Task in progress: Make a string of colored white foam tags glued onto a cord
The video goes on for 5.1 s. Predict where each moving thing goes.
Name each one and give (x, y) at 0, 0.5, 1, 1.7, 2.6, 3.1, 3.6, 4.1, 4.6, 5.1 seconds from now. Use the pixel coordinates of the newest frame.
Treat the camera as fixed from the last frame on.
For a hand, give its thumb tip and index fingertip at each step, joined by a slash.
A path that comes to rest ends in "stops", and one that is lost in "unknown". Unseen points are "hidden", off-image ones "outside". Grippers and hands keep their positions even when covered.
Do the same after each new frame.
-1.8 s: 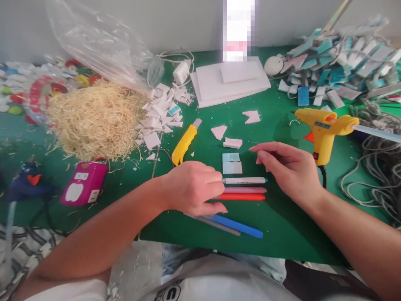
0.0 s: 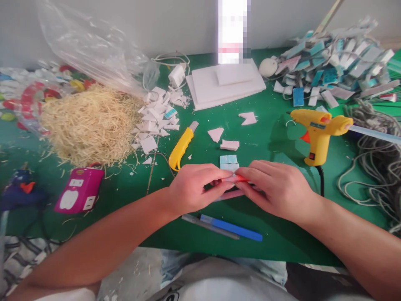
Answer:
orange marker: (243, 178) (251, 175) (281, 136) (259, 157) (266, 149) (260, 153) (256, 156) stops
plain white foam strip: (231, 143) (231, 143) (231, 143) (231, 143) (231, 143) (231, 143) (233, 140) (222, 141) stops
left hand: (230, 181)/(234, 180) (225, 174)/(228, 173) (193, 147)/(204, 144) (221, 147)/(223, 150) (212, 152)/(222, 147) (209, 156)/(230, 140) (210, 158)/(237, 139) (208, 155)/(228, 136) (212, 158)/(233, 141) (218, 162)/(234, 144)
right hand: (238, 181)/(238, 181) (238, 172)/(257, 185) (269, 152)/(258, 127) (247, 168)/(242, 173) (253, 160)/(243, 160) (246, 165)/(240, 160) (246, 167)/(237, 164) (246, 166)/(237, 166) stops

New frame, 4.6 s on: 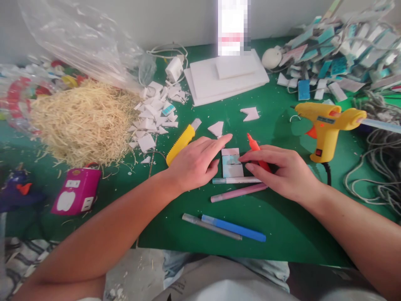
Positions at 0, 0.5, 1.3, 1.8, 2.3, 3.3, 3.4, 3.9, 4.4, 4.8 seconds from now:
orange marker: (258, 153) (259, 151) (280, 149) (307, 146) (288, 153) (274, 152) (274, 152) (273, 152) (273, 154) (274, 156)
white marker with teal ends: (239, 180) (239, 180) (245, 179) (245, 185) stops
left hand: (213, 156)/(235, 138) (219, 161)/(236, 141) (229, 173)/(236, 142) (229, 177)/(235, 142) (229, 173)/(236, 144) (224, 170)/(240, 136) stops
right hand: (249, 163)/(239, 164) (249, 161)/(239, 162) (267, 148)/(272, 143) (288, 140)/(276, 144) (260, 145)/(257, 147) (250, 146)/(253, 153) (250, 146)/(253, 152) (250, 145)/(251, 150) (250, 147)/(250, 153) (253, 149)/(251, 156)

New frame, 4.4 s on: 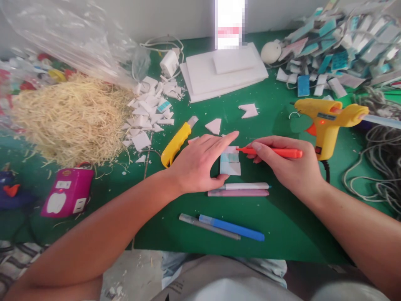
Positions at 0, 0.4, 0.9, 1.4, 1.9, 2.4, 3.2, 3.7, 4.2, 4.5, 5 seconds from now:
orange marker: (272, 152) (273, 154) (275, 155) (273, 152) (267, 151) (269, 155) (266, 151) (263, 152) (266, 157) (271, 153) (271, 148)
right hand: (249, 145)/(249, 151) (251, 147)/(250, 155) (254, 145)/(252, 156) (250, 145)/(250, 149) (247, 146)/(243, 148) (248, 148)/(246, 156) (245, 144)/(244, 148) (245, 148)/(241, 149) (245, 150)/(244, 160) (248, 144)/(248, 156) (248, 139)/(248, 147)

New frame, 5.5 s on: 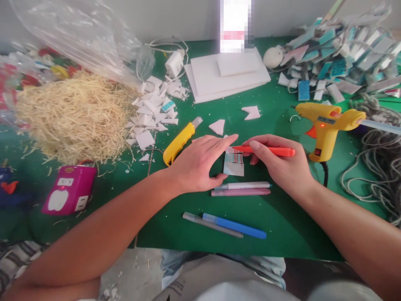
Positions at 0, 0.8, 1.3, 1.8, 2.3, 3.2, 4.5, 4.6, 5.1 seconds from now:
orange marker: (265, 150) (263, 151) (264, 154) (264, 157) (264, 152) (261, 154) (286, 139) (284, 140) (274, 144)
right hand: (245, 142)/(246, 149) (244, 145)/(243, 149) (244, 147)/(241, 154) (243, 149)/(242, 158) (243, 145)/(243, 150) (244, 149)/(240, 153) (269, 130)/(261, 125) (265, 136)/(260, 127) (257, 151)/(252, 134)

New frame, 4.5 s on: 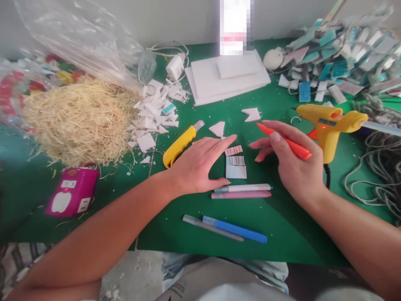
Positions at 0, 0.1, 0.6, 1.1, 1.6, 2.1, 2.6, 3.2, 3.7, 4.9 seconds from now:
orange marker: (286, 142) (284, 143) (275, 146) (276, 143) (275, 142) (271, 144) (286, 139) (288, 141) (289, 141) (273, 144)
narrow foam strip: (234, 150) (234, 150) (234, 150) (234, 150) (234, 150) (234, 150) (238, 151) (239, 151) (241, 151) (242, 150)
plain white foam strip: hidden hidden (225, 139) (231, 139) (239, 141) (237, 142) (240, 143) (242, 143) hidden (247, 142)
white rectangular foam tag: (236, 172) (236, 172) (236, 172) (236, 172) (236, 172) (236, 172) (240, 174) (240, 175) (240, 171) (231, 162)
left hand: (227, 177)/(240, 138) (227, 177)/(238, 138) (227, 172)/(237, 143) (218, 155)/(234, 137) (214, 154)/(234, 133) (222, 160)/(235, 137) (236, 182)/(249, 136) (237, 180)/(252, 133) (237, 174)/(256, 135) (230, 163)/(231, 138)
right hand: (269, 133)/(261, 127) (265, 138)/(259, 130) (258, 154)/(251, 137) (259, 151)/(253, 134) (258, 151)/(252, 132) (256, 151)/(249, 135) (266, 147)/(263, 128) (268, 148)/(265, 128) (269, 148)/(265, 128) (258, 151)/(250, 136)

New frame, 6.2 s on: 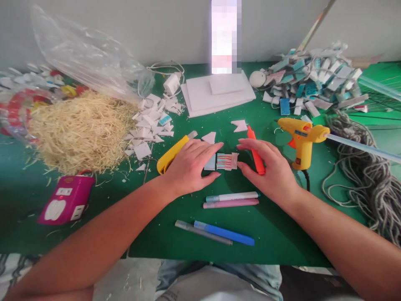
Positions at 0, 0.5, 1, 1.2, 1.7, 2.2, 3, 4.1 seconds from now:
orange marker: (256, 151) (258, 151) (254, 154) (255, 153) (252, 154) (248, 154) (246, 154) (254, 138)
plain white foam strip: (234, 161) (234, 161) (234, 161) (234, 161) (234, 161) (234, 161) (235, 161) (241, 155)
light blue foam tag: (221, 161) (215, 159) (209, 162) (209, 162) (209, 162) (209, 162) (214, 157) (214, 157)
white rectangular foam tag: (211, 162) (207, 165) (195, 163) (192, 166) (194, 166) (199, 162) (199, 161) hidden
left hand: (218, 169)/(222, 146) (213, 163)/(224, 144) (192, 162)/(207, 151) (186, 154)/(200, 141) (192, 166)/(202, 151) (202, 165)/(211, 146) (201, 161)/(213, 140) (213, 162)/(217, 142)
right hand: (242, 161)/(235, 145) (244, 159)/(237, 144) (241, 160)/(234, 147) (241, 160)/(235, 147) (240, 160)/(233, 148) (237, 163)/(228, 148) (234, 166)/(226, 150) (234, 158)/(239, 144)

